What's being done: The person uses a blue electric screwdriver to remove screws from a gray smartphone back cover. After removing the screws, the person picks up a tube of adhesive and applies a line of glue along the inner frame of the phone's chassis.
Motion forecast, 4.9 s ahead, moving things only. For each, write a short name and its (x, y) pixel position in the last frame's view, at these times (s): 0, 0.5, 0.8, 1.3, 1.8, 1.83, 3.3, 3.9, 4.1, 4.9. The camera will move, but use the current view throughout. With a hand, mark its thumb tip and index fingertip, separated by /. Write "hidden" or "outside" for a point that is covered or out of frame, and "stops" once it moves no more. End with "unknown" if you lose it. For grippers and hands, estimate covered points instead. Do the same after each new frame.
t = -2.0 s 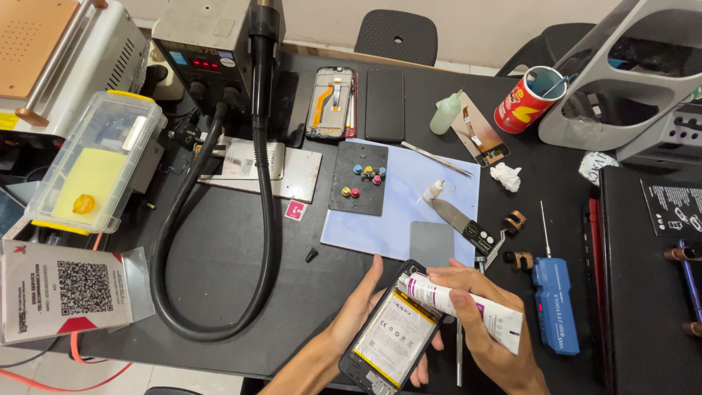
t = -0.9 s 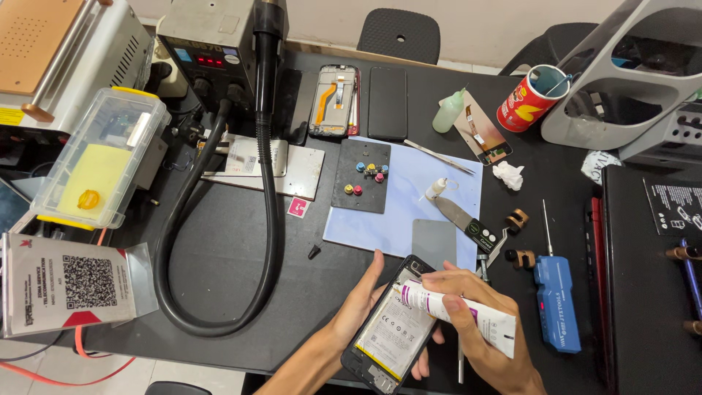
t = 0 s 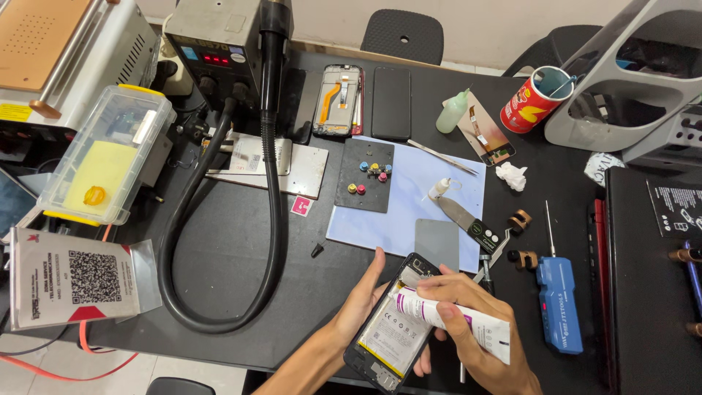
black phone chassis with exposed battery: (398, 324) (398, 323) (397, 321) (399, 319) (399, 316) (398, 316) (395, 307) (394, 302) (393, 300) (385, 286)
white and purple adhesive tube: (453, 319) (449, 322) (447, 324) (443, 329) (438, 331) (438, 331) (421, 348) stops
left hand: (374, 249)/(442, 297) (376, 249)/(438, 302) (375, 247)/(438, 290) (374, 245)/(437, 285) (373, 243)/(433, 282) (373, 243)/(433, 282) (366, 240)/(421, 273) (364, 237)/(420, 268) (360, 236)/(418, 264) (348, 230)/(414, 254)
right hand: (445, 305)/(426, 298) (440, 307)/(421, 300) (440, 309)/(419, 301) (432, 315)/(414, 305) (429, 318)/(409, 309) (428, 318)/(408, 310) (411, 332)/(392, 328) (411, 331)/(391, 328) stops

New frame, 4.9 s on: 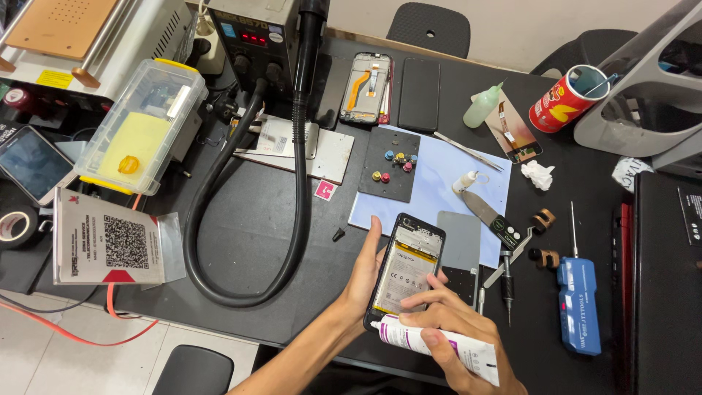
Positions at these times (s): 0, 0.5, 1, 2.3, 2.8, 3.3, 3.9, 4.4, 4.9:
black phone chassis with exposed battery: (405, 278) (403, 275) (402, 275) (397, 269) (401, 271) (396, 264) (392, 260) (388, 256) (384, 252)
white and purple adhesive tube: (439, 345) (439, 343) (442, 340) (447, 345) (444, 345) (450, 343) (453, 339) (456, 338) (461, 337)
left hand: (371, 220)/(435, 249) (370, 218)/(434, 247) (369, 217)/(434, 248) (361, 212)/(427, 238) (364, 216)/(431, 243) (359, 210)/(423, 234) (354, 206)/(422, 232) (348, 202)/(419, 227) (344, 200)/(414, 227)
right hand: (430, 326)/(408, 324) (430, 326)/(408, 322) (433, 322)/(411, 315) (438, 325)/(414, 321) (434, 326)/(409, 319) (441, 325)/(418, 319) (443, 320)/(419, 313) (446, 322)/(423, 313) (450, 317)/(426, 309)

